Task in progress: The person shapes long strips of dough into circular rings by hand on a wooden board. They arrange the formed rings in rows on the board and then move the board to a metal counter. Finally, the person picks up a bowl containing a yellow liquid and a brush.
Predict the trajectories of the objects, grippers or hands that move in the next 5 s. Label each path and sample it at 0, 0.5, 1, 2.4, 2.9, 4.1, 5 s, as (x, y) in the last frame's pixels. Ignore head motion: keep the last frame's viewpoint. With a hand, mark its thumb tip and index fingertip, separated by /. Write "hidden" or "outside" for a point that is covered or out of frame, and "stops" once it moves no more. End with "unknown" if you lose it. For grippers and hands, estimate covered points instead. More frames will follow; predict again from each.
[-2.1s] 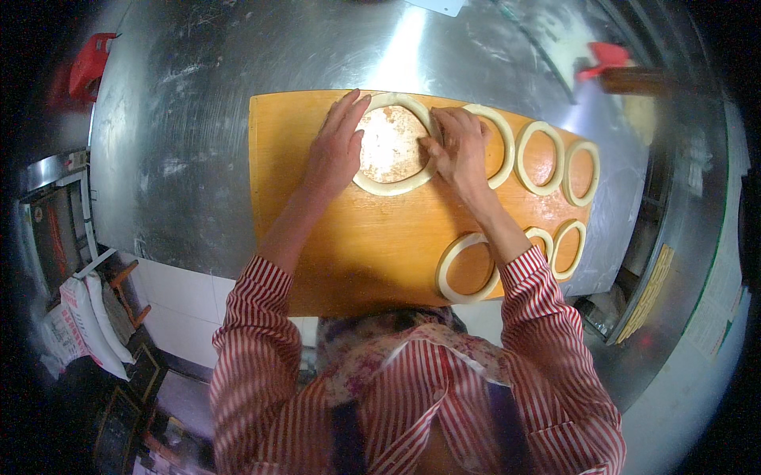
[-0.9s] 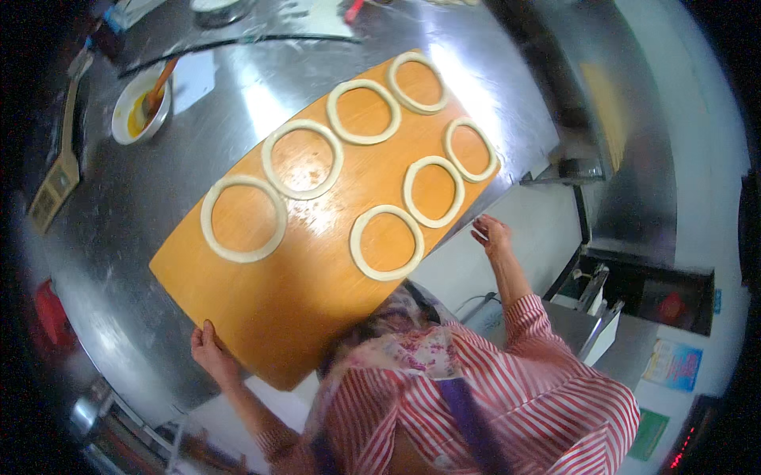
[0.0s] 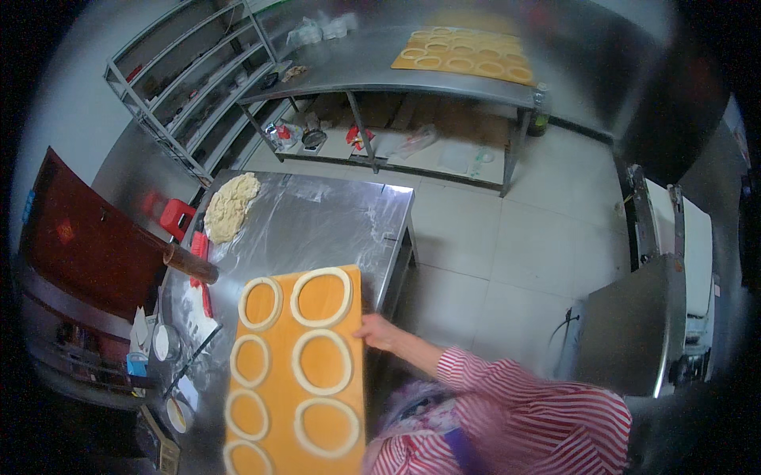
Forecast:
wooden board with seven dough rings: (293, 398) (343, 234) (373, 134) (356, 69) (362, 57) stops
dough ring: (247, 461) (274, 276) (321, 152) (336, 36) (336, 36) hidden hidden
left hand: (242, 437)/(244, 432) (260, 373)/(260, 371) (284, 270)/(283, 274) (312, 107)/(314, 107) (342, 91)/(337, 95) (368, 187)/(375, 200) (501, 227)/(502, 242)
right hand: (351, 332)/(342, 324) (435, 179)/(426, 173) (436, 108)/(428, 106) (396, 78)/(394, 81) (372, 82)/(371, 85) (256, 227)/(259, 232) (398, 207)/(394, 219)

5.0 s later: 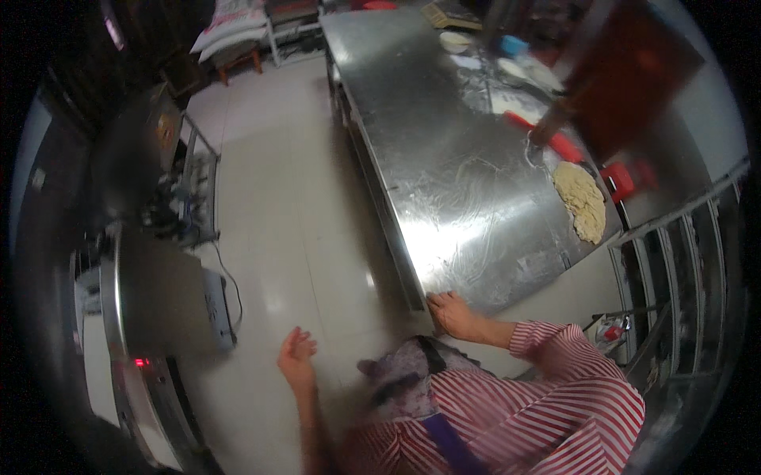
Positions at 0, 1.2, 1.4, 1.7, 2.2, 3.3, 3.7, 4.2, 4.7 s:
white bowl with brush: (455, 42) (455, 42) (455, 42) (455, 42) (455, 42) (429, 41) (408, 66) (427, 109) (436, 107)
white plastic dough scraper: (467, 62) (467, 62) (467, 62) (467, 62) (467, 62) (435, 78) (411, 161) (453, 295) (467, 265)
left hand: (306, 338)/(299, 325) (259, 123)/(261, 122) (289, 85)/(292, 84) (306, 57)/(307, 60) (395, 38)/(396, 42) (415, 49)/(422, 53) (391, 69)/(401, 75) (404, 108)/(413, 115) (408, 110)/(416, 113)
right hand: (438, 318)/(432, 302) (402, 138)/(413, 142) (427, 114)/(441, 116) (450, 76)/(461, 86) (466, 73)/(477, 85) (428, 86)/(434, 97) (411, 177)/(412, 188) (452, 311)/(448, 319) (460, 281)/(453, 293)

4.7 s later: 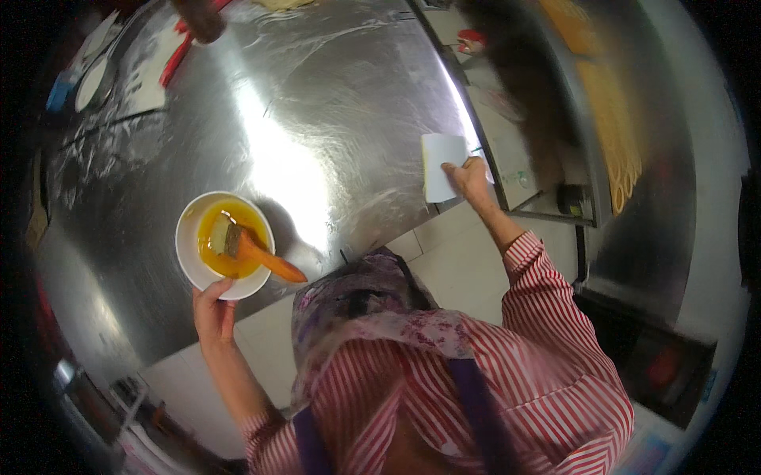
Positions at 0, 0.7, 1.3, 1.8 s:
white bowl with brush: (225, 246) (208, 259) (212, 267) (229, 275)
white plastic dough scraper: (445, 166) (439, 108) (313, 102) (423, 60)
left hand: (226, 281)/(212, 256) (229, 299)/(216, 282) (241, 300)/(226, 286) (258, 311)/(240, 302)
right hand: (444, 167)/(456, 176) (439, 114)/(445, 119) (321, 102)/(338, 102) (420, 65)/(434, 68)

